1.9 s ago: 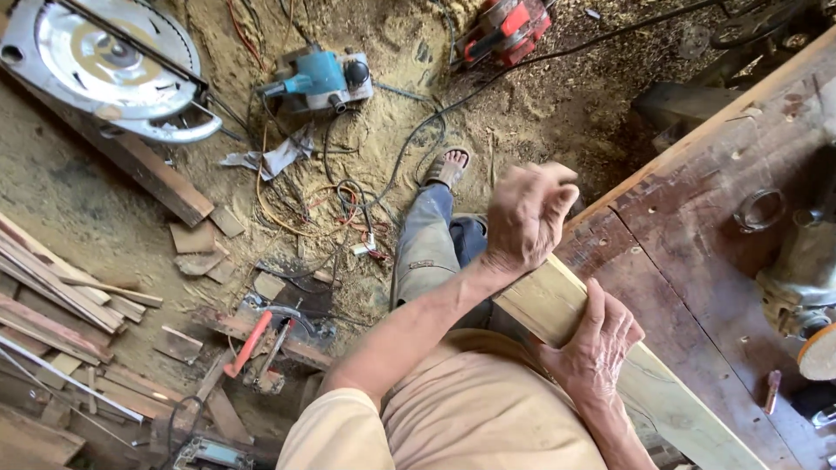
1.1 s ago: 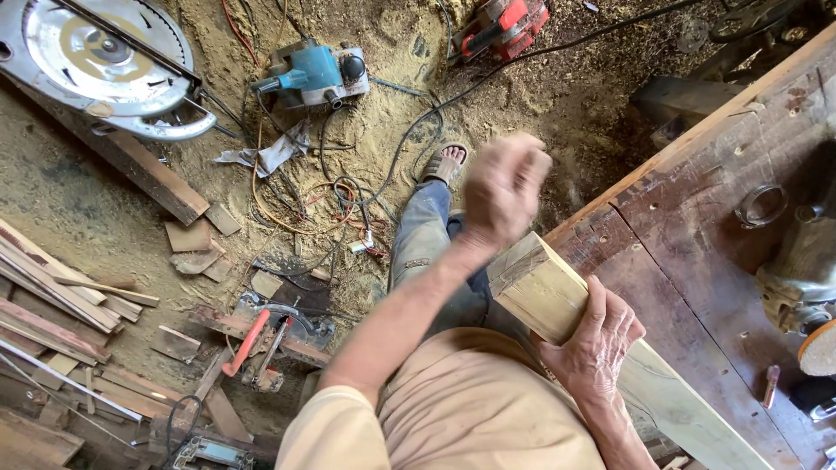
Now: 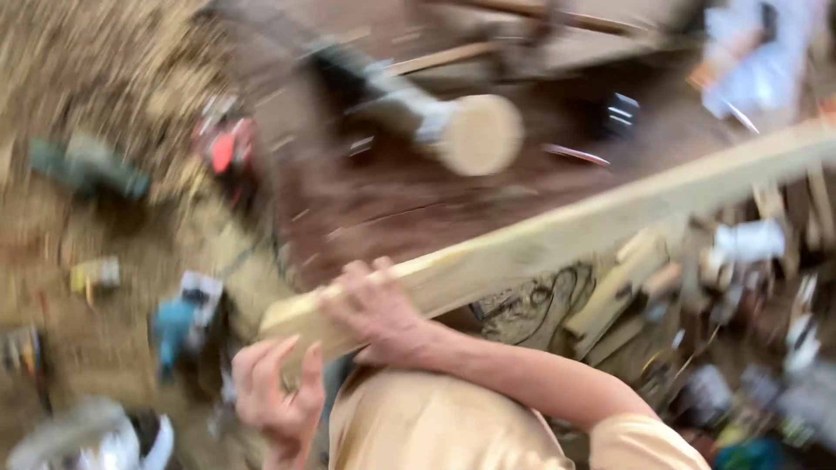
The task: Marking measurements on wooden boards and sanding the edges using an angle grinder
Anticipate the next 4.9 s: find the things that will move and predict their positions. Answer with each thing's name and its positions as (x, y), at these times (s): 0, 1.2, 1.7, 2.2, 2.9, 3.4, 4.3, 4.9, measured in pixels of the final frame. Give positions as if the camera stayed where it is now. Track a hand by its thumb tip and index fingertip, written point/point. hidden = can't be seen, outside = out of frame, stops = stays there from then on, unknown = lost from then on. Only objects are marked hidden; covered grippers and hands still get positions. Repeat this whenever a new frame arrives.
long pale wooden board with dark grain and knot: (555, 242) (608, 142) (596, 160) (585, 178) (669, 196) (676, 201) (691, 209) (627, 232)
long pale wooden board with red writing: (551, 217) hidden hidden hidden hidden outside outside (800, 133)
left hand: (324, 342)/(297, 336) (666, 230)/(701, 180) unknown
right hand: (356, 352)/(319, 298) (682, 321)/(690, 312) (813, 195)/(835, 181) outside outside outside outside outside

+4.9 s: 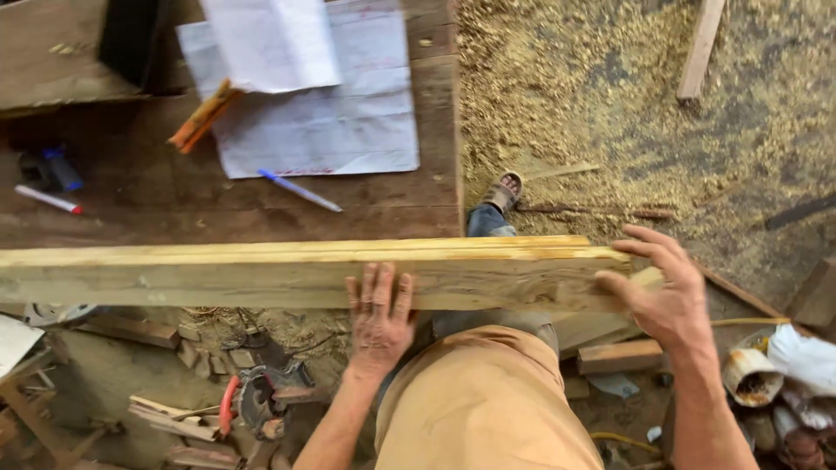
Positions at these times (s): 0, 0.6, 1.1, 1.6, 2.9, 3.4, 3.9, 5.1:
long pale wooden board with dark grain and knot: (287, 283) (299, 172) (342, 176) (342, 176) (342, 176) (342, 176) (342, 176) (256, 258)
long pale wooden board with red writing: (287, 247) hidden hidden hidden hidden hidden hidden (435, 252)
angle grinder with orange sanding disc: hidden outside outside outside hidden outside outside (676, 316)
left hand: (413, 302)/(405, 278) (272, 394)/(247, 377) (25, 397)/(7, 384) outside unknown
right hand: (600, 275)/(615, 244) (444, 241)/(481, 238) (199, 334)/(189, 295) (165, 261)/(154, 227) (19, 401)/(7, 338) outside outside (668, 311)/(658, 308)

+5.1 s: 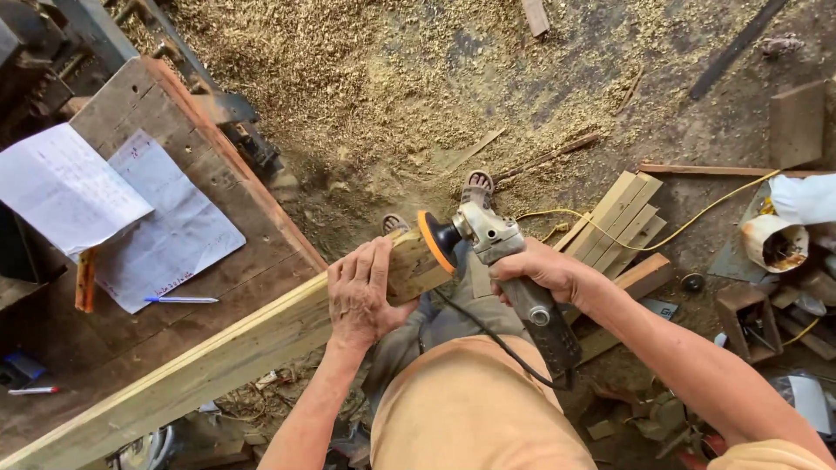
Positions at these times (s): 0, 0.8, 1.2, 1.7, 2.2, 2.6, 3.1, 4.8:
long pale wooden board with dark grain and knot: (216, 369) (240, 369) (246, 362) (253, 362) (248, 360) (225, 373) (217, 372) (182, 358)
long pale wooden board with red writing: (206, 342) (214, 332) (221, 329) (229, 329) (231, 328) (272, 312) (251, 315) hidden
angle grinder with orange sanding disc: (512, 274) (525, 279) (526, 287) (526, 290) (518, 268) (551, 252) (525, 287) outside
left hand: (422, 287)/(390, 237) (416, 289)/(387, 237) (417, 293)/(388, 238) (416, 294)/(389, 238) (417, 290)/(390, 237) (434, 291)/(394, 239) (424, 288)/(395, 240) outside
right hand: (493, 275)/(492, 275) (509, 287)/(506, 286) (510, 297)/(507, 295) (510, 294)/(504, 290) (504, 276)/(502, 276) (524, 265)/(521, 259) (503, 298)/(505, 296) outside

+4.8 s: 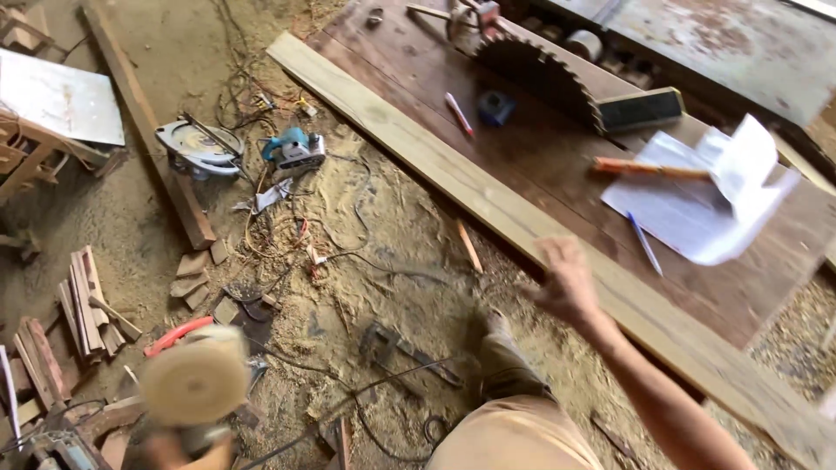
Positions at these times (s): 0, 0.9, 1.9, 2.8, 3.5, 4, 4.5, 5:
long pale wooden board with dark grain and knot: (522, 225) (522, 225) (481, 245) (476, 200) (476, 189) (489, 199) (493, 193) (481, 195)
angle grinder with orange sanding disc: (193, 405) outside outside hidden hidden hidden hidden hidden
left hand: (230, 425)/(190, 400) outside outside (414, 143)/(447, 127) (423, 154)/(445, 132) (425, 163)/(460, 131) (455, 152)/(455, 138) (457, 165)/(457, 155)
right hand: (513, 289)/(529, 242) (502, 259)/(526, 190) (494, 242)/(543, 249) (516, 261)/(533, 202) (528, 214)/(547, 206) (514, 213)/(548, 201) (520, 225)/(542, 190) (507, 223)/(539, 195)

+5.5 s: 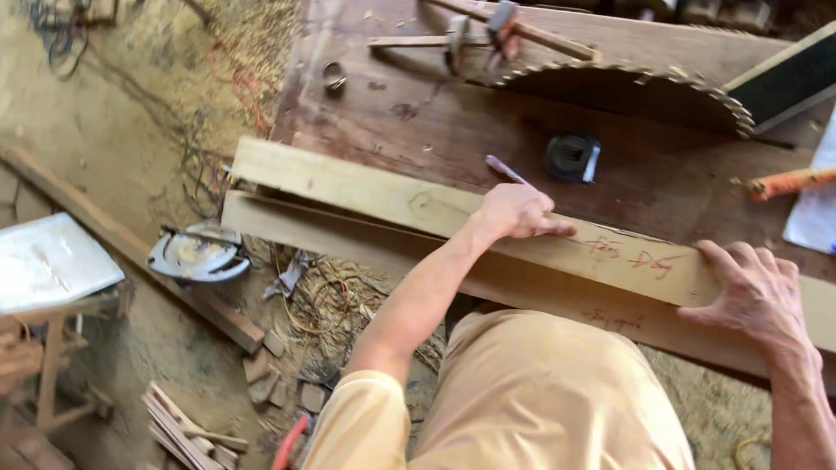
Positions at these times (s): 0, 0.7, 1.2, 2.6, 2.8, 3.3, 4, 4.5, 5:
long pale wooden board with dark grain and knot: (614, 257) (616, 251) (597, 261) (613, 285) (611, 278) (595, 267) (599, 270) (606, 250) (527, 235)
long pale wooden board with red writing: (594, 311) (594, 311) (594, 311) (594, 311) (594, 311) (594, 311) (608, 305) (592, 292) (463, 240)
left hand: (576, 231)/(532, 226) (572, 221)/(532, 220) (561, 226)/(531, 220) (559, 271)/(537, 236) (559, 265)/(535, 235) (563, 227)/(533, 222) (482, 298)/(484, 242) (481, 284)/(488, 228) (221, 132)/(219, 126)
right hand: (681, 310)/(699, 244) (690, 308)/(705, 238) (678, 289)/(694, 245) (665, 298)/(706, 284) (667, 294)/(709, 279) (665, 265)/(697, 260) (655, 389)/(754, 342) (681, 371)/(758, 333) (499, 299)/(535, 227)

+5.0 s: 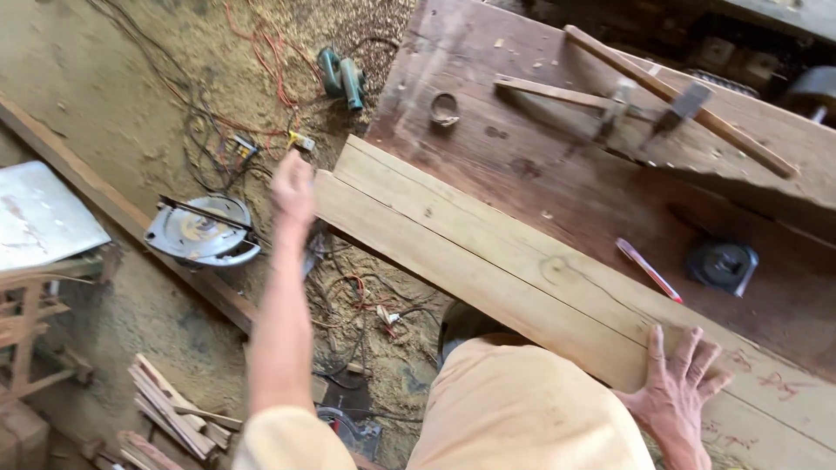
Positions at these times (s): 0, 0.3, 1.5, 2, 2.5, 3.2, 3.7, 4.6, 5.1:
long pale wooden board with dark grain and knot: (640, 326) (618, 304) (606, 300) (602, 299) (613, 325) (606, 314) (570, 291) stops
long pale wooden board with red writing: (607, 355) (573, 336) (569, 331) (571, 330) (580, 337) (588, 351) (557, 335) (531, 309) (536, 317)
left hand: (304, 164)/(296, 152) (316, 150)/(339, 146) (314, 126)/(357, 128) (312, 124)/(355, 126) (340, 178)/(332, 171) (343, 180)/(331, 176) (335, 191)/(335, 181) (355, 180)/(316, 153) (339, 185)/(325, 166)
right hand: (603, 393)/(658, 326) (603, 393)/(659, 329) (619, 404)/(668, 335) (618, 405)/(667, 338) (616, 406)/(659, 340) (612, 408)/(651, 336) (607, 408)/(649, 324) (619, 407)/(648, 311) (607, 403)/(643, 311)

